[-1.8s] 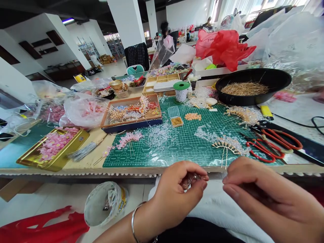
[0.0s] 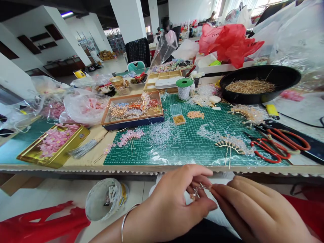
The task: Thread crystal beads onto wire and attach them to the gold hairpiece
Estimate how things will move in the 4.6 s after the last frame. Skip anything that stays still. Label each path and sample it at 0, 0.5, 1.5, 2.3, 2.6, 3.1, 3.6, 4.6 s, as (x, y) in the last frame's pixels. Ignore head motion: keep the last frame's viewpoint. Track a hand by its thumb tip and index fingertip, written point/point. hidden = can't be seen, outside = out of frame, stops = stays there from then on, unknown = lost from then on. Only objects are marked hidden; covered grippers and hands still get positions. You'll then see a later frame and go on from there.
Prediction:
thin wire with crystal beads: (198, 190) (217, 193) (219, 195) (216, 190) (214, 190) (206, 186) (206, 189) (198, 174)
left hand: (219, 208)/(211, 175) (220, 197)/(212, 198) (220, 192)/(216, 190) (216, 190)/(211, 186) (214, 193)/(212, 187) (203, 180)/(202, 181) (212, 192)/(206, 189) (200, 170)/(194, 170)
right hand: (223, 199)/(217, 203) (235, 205)/(224, 202) (233, 208)/(229, 213) (227, 197)/(226, 205) (219, 195)/(218, 203) (220, 196)/(215, 199) (217, 192)/(203, 186) (204, 187)/(206, 174)

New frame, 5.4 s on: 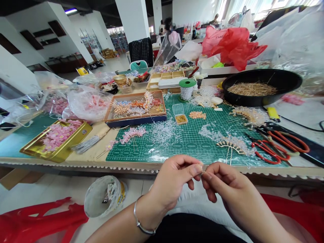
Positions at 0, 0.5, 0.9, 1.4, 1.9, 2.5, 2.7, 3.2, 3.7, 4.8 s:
thin wire with crystal beads: (202, 171) (201, 175) (205, 190) (208, 189) (209, 165) (224, 201) (236, 214) (233, 182) (230, 156) hidden
left hand: (204, 166)/(203, 168) (204, 169)/(203, 174) (210, 185)/(207, 189) (211, 183)/(207, 186) (209, 160)/(211, 161) (216, 191)/(213, 191) (202, 193)/(198, 194) (221, 180)/(216, 183) (218, 139)/(214, 144) (234, 157)/(227, 157)
right hand: (203, 171)/(205, 184) (210, 177)/(206, 170) (210, 167)/(206, 169) (223, 158)/(215, 157) (245, 192)/(240, 183) (223, 192)/(226, 204) (235, 207)/(240, 220) (221, 178)/(214, 179) (231, 152)/(232, 167) unknown

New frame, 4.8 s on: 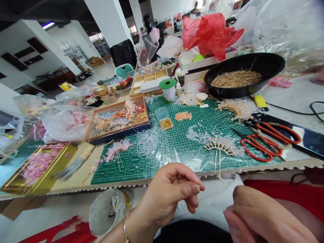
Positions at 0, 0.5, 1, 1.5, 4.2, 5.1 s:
thin wire with crystal beads: hidden hidden hidden (198, 226) (199, 210) hidden
left hand: (201, 188)/(196, 185) (194, 209)/(184, 197) (192, 219)/(184, 208) (196, 226)/(200, 232) (192, 211)/(198, 212) (178, 116)/(176, 113)

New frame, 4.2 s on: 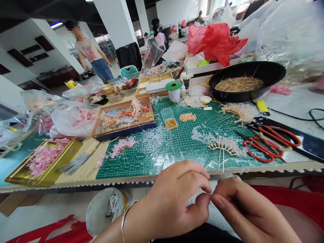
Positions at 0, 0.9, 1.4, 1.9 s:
thin wire with crystal beads: (211, 196) hidden hidden (217, 187)
left hand: (205, 195)/(212, 195) (185, 115)/(182, 113) (188, 114)/(185, 113) (208, 177)/(199, 175)

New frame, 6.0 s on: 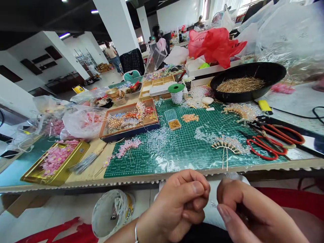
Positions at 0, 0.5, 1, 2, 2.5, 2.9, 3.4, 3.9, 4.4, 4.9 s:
thin wire with crystal beads: (214, 204) (212, 206) (210, 200) (196, 183) (188, 188) (181, 188) (183, 194) (187, 196) (192, 200) (198, 197)
left hand: (206, 187)/(203, 189) (210, 195)/(207, 195) (211, 200)/(207, 197) (215, 194)/(219, 176) (212, 196)/(211, 188) (199, 195)/(201, 189) (199, 204)/(201, 195) (202, 205)/(205, 199) (199, 204)/(206, 193) (212, 233)/(198, 170)

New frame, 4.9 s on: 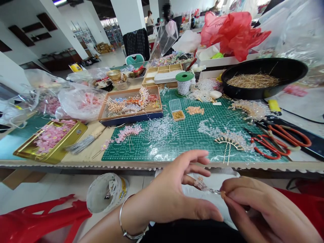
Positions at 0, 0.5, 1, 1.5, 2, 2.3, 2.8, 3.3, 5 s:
thin wire with crystal beads: (207, 187) (217, 193) (219, 195) (226, 202) (227, 207) (227, 206) (225, 204) (225, 204) (219, 201)
left hand: (224, 224)/(208, 160) (224, 203)/(215, 189) (220, 202)/(212, 184) (224, 206)/(213, 194) (225, 211)/(216, 195) (223, 210)/(215, 194) (218, 208)/(214, 194) (219, 209)/(214, 194) (218, 211)/(216, 198)
right hand: (230, 203)/(224, 204) (238, 211)/(234, 214) (237, 205)/(231, 204) (245, 211)/(239, 211) (245, 214)/(246, 219) (245, 214)/(239, 215) (232, 205)/(234, 205) (243, 213)/(238, 213) unknown

